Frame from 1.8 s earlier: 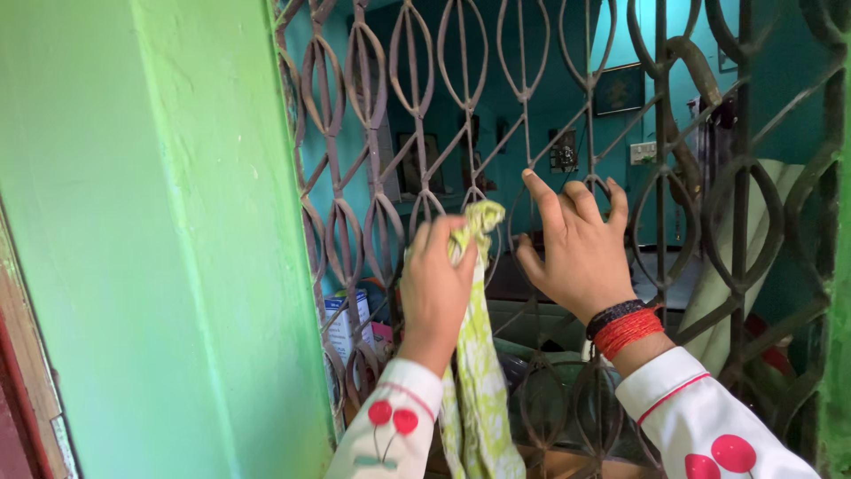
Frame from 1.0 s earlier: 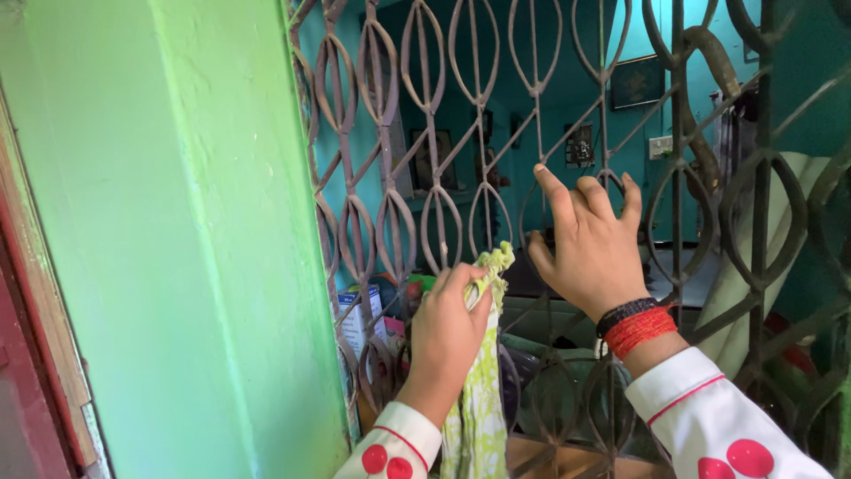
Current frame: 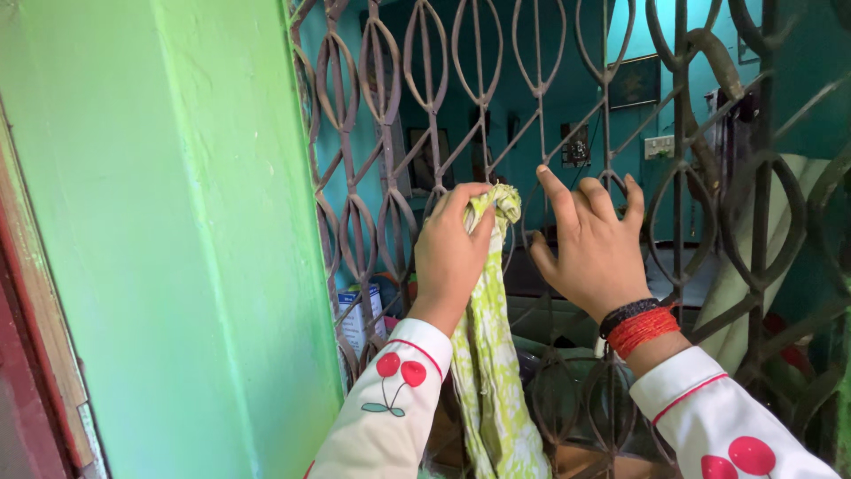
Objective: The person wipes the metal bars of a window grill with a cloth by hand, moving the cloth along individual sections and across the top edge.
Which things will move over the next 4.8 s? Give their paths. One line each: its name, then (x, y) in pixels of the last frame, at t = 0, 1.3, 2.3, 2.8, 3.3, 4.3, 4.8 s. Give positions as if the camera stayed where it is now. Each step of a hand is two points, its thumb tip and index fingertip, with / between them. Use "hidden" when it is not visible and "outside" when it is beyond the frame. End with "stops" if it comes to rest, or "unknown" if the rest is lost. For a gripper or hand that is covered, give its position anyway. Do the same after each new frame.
green and white patterned cloth: (489, 339) (498, 359) (486, 376) (489, 390) (523, 341) (507, 340) (505, 389)
left hand: (491, 212)/(481, 192) (505, 247)/(495, 226) (506, 261)/(495, 236) (503, 283)/(495, 256) (519, 257)/(505, 233) (519, 258)/(508, 222) (521, 327)/(515, 291)

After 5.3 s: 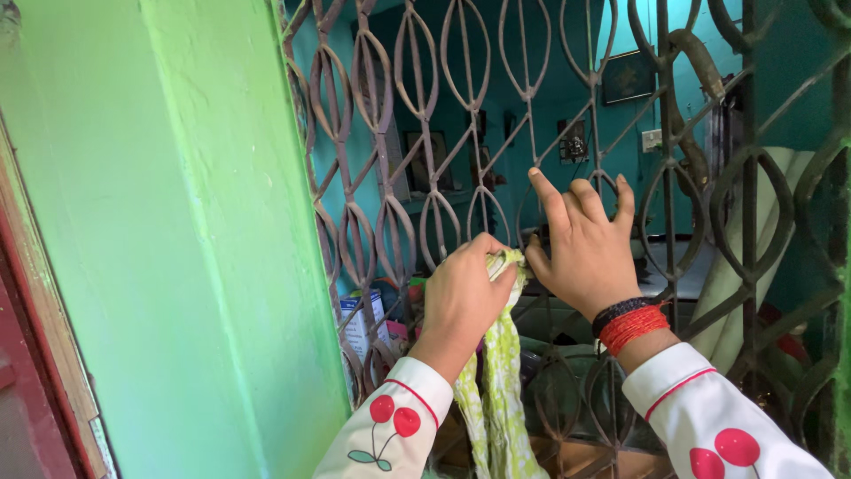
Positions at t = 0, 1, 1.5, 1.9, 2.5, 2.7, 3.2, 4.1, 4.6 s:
green and white patterned cloth: (499, 366) (518, 332) (516, 353) (513, 390) (508, 434) (514, 398) (503, 420) (528, 425) (523, 426)
left hand: (515, 266)/(497, 252) (519, 204)/(505, 190) (515, 271)/(506, 246) (518, 315)/(508, 290) (501, 356)/(489, 336) (505, 317)/(495, 297) (504, 353)/(494, 326) (532, 325)/(522, 290) (524, 325)/(518, 298)

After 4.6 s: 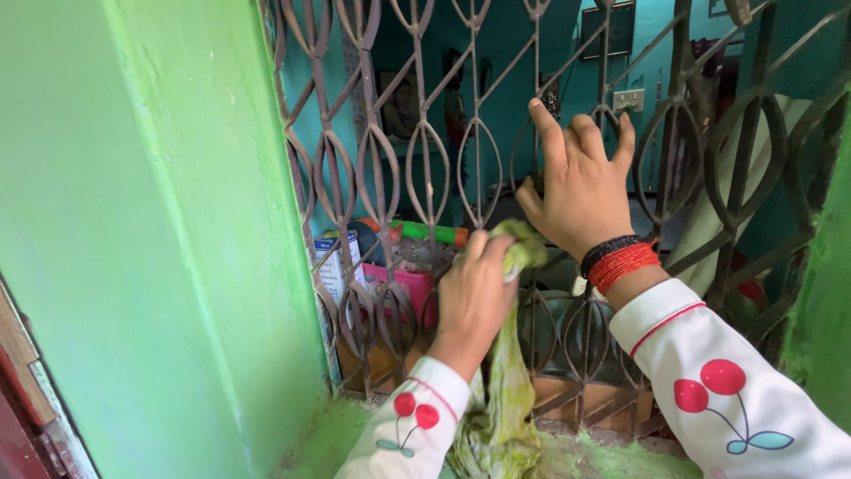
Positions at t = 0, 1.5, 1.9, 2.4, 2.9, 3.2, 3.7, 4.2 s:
green and white patterned cloth: (505, 366) (526, 357) (504, 353) (481, 366) (476, 356) (476, 361) (464, 356) (438, 369)
left hand: (511, 269)/(507, 242) (456, 297)/(454, 280) (454, 262)/(456, 241) (445, 273)/(455, 246) (416, 277)/(405, 251) (409, 276)/(418, 274) (416, 278)/(426, 277) (428, 292)/(422, 272)
right hand: (530, 182)/(541, 100) (546, 286)/(508, 239) (502, 296)/(481, 259) (496, 300)/(475, 268) (459, 288)/(433, 252) (472, 279)/(442, 256) (459, 274)/(436, 246) (416, 278)/(423, 239)

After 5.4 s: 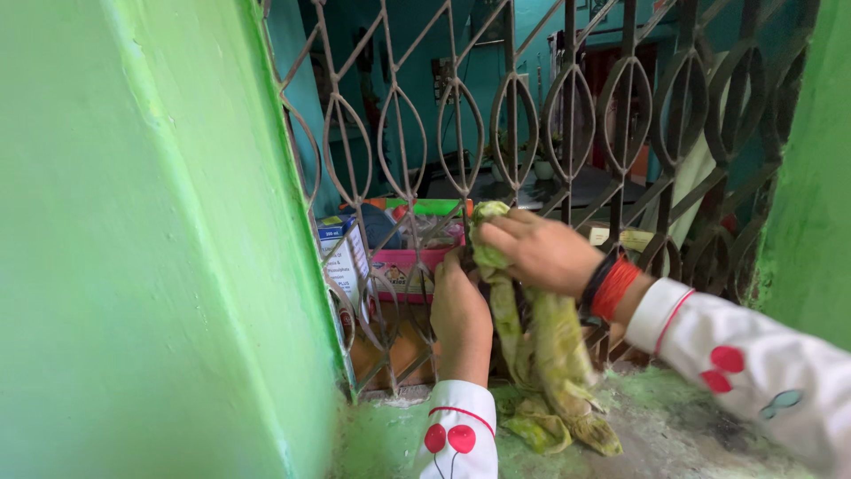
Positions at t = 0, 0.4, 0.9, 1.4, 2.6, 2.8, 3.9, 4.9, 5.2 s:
green and white patterned cloth: (545, 335) (547, 331) (552, 327) (537, 330) (573, 306) (586, 280) (601, 203) (581, 202) (575, 218)
left hand: (470, 268)/(464, 249) (470, 267)/(461, 247) (472, 264)/(461, 242) (475, 266)/(461, 247) (502, 240)/(487, 202) (499, 238)/(484, 208) (508, 151)/(480, 93) (463, 181)/(477, 113) (455, 181)/(479, 109)
right hand: (501, 266)/(488, 233) (496, 265)/(487, 227) (497, 243)/(489, 210) (519, 292)/(488, 250) (558, 245)/(529, 226) (582, 210)/(555, 194) (583, 129)/(573, 92) (580, 122)/(540, 100) (568, 182)/(534, 142)

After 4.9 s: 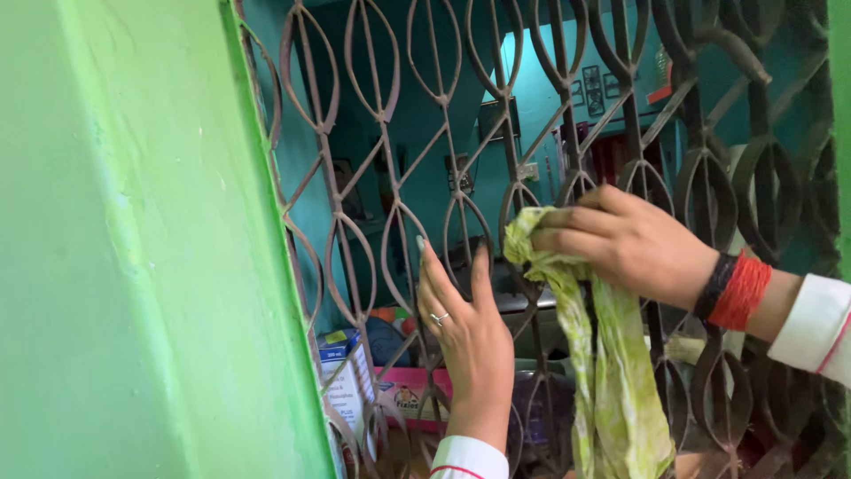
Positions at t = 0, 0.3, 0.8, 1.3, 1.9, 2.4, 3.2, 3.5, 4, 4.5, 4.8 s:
green and white patterned cloth: (598, 339) (594, 358) (596, 363) (609, 356) (612, 363) (612, 365) (592, 367) (609, 347) (612, 340) (617, 348) (619, 395)
left hand: (466, 314)/(476, 247) (457, 315)/(477, 243) (458, 312)/(477, 243) (463, 304)/(474, 248) (460, 307)/(472, 250) (469, 314)/(477, 265) stops
right hand: (583, 252)/(538, 234) (580, 315)/(537, 275) (555, 311)/(535, 261) (567, 255)/(536, 220) (571, 234)/(530, 215) (590, 249)/(532, 224) (579, 276)/(525, 260) (580, 236)/(531, 215) (576, 216)/(529, 201) (578, 237)/(532, 223) (600, 326)/(552, 306)

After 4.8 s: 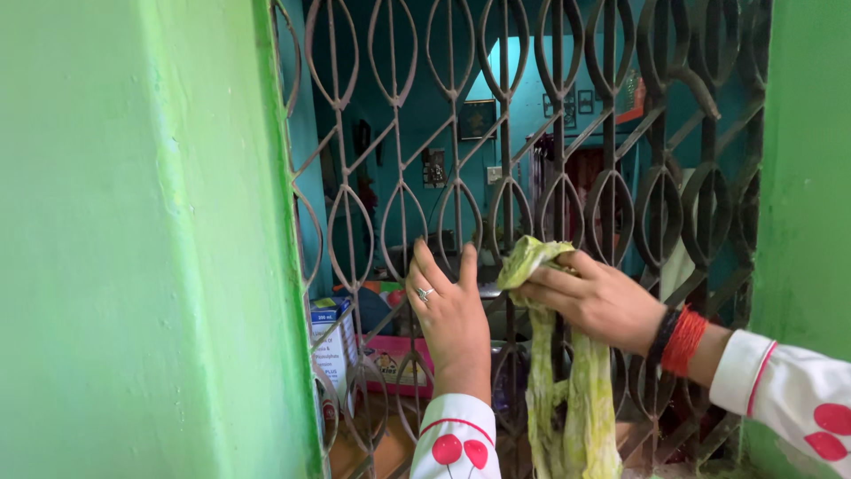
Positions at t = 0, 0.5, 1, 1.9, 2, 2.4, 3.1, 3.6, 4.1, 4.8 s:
green and white patterned cloth: (572, 359) (570, 358) (570, 353) (555, 349) (551, 345) (552, 343) (547, 330) (535, 339) (542, 348) (554, 330)
left hand: (454, 289)/(464, 245) (450, 293)/(461, 245) (451, 294)/(459, 246) (515, 332)/(480, 283) (515, 341)/(476, 287) (511, 348)/(474, 291) (504, 312)/(447, 262) (501, 322)/(444, 266) (501, 327)/(450, 267) (503, 319)/(459, 268)
right hand: (560, 303)/(522, 284) (573, 289)/(519, 270) (557, 288)/(518, 263) (540, 278)/(504, 254) (539, 271)/(503, 255) (531, 275)/(504, 256) (534, 249)/(511, 221) (509, 258)/(496, 221) (530, 248)/(513, 224) (551, 243)/(541, 206)

